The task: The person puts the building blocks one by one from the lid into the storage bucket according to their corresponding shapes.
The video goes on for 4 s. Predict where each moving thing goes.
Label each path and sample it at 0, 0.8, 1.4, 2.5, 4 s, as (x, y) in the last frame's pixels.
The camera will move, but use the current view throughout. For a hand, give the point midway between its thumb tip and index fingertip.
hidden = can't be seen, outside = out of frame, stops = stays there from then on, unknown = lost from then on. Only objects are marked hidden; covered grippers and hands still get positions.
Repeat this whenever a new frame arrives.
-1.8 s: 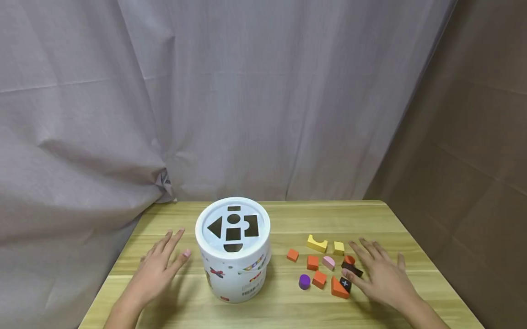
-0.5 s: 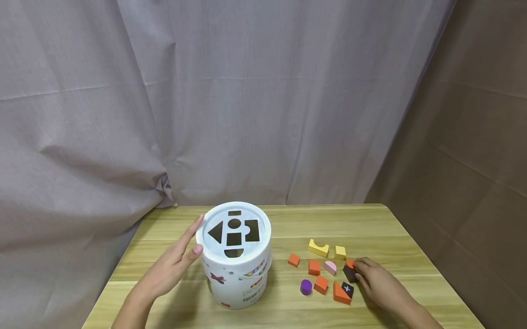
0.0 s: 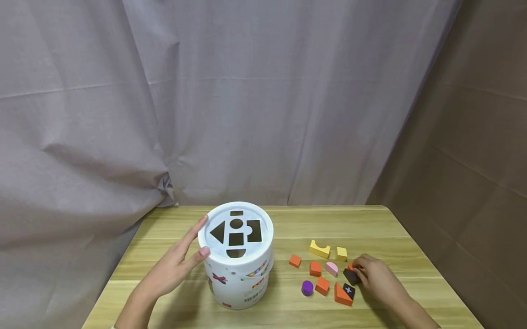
orange cylinder block: (352, 266) (357, 266) (347, 253) (318, 229) (285, 218)
right hand: (360, 270) (361, 267) (353, 252) (327, 230) (294, 217)

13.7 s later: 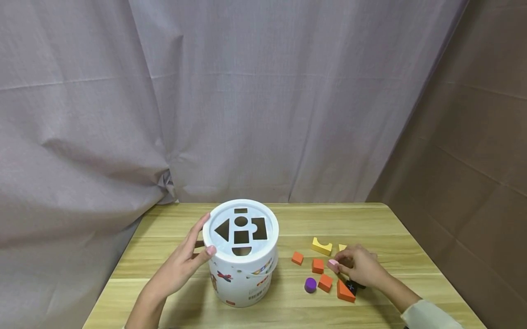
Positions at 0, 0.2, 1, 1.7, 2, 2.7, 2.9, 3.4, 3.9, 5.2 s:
pink semicircle block: (333, 265) (333, 265) (337, 260) (332, 252) (330, 249) (317, 239) (315, 237) (307, 233) (302, 231) (272, 230)
right hand: (341, 265) (339, 266) (342, 260) (336, 252) (333, 248) (324, 240) (322, 238) (316, 233) (311, 231) (283, 223)

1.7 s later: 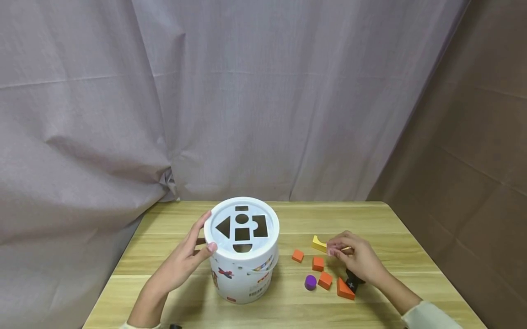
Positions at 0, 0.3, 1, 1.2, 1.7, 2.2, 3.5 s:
pink semicircle block: (332, 250) (330, 247) (318, 237) (315, 234) (307, 231) (302, 229) (273, 228)
right hand: (336, 250) (333, 246) (325, 237) (322, 236) (316, 231) (311, 228) (284, 220)

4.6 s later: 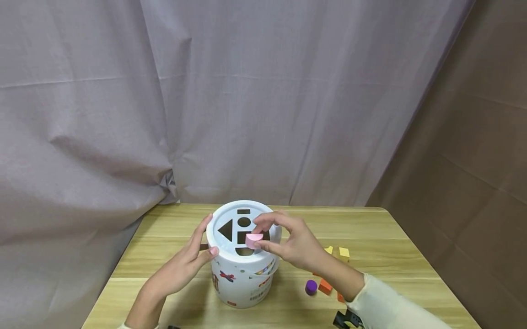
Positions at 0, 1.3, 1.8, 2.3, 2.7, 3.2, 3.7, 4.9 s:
pink semicircle block: (254, 240) (245, 247) hidden hidden hidden hidden hidden hidden
right hand: (264, 234) (253, 242) (254, 242) (266, 241) (287, 238) (309, 244) (323, 253) (352, 296)

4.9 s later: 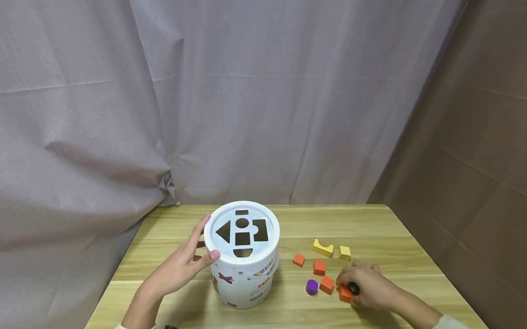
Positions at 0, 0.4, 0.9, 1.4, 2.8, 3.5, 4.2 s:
orange triangle block: (345, 293) (345, 293) (345, 293) (342, 289) (321, 253) (311, 246) (300, 240)
right hand: (353, 295) (351, 295) (352, 294) (350, 288) (333, 248) (324, 240) (313, 235)

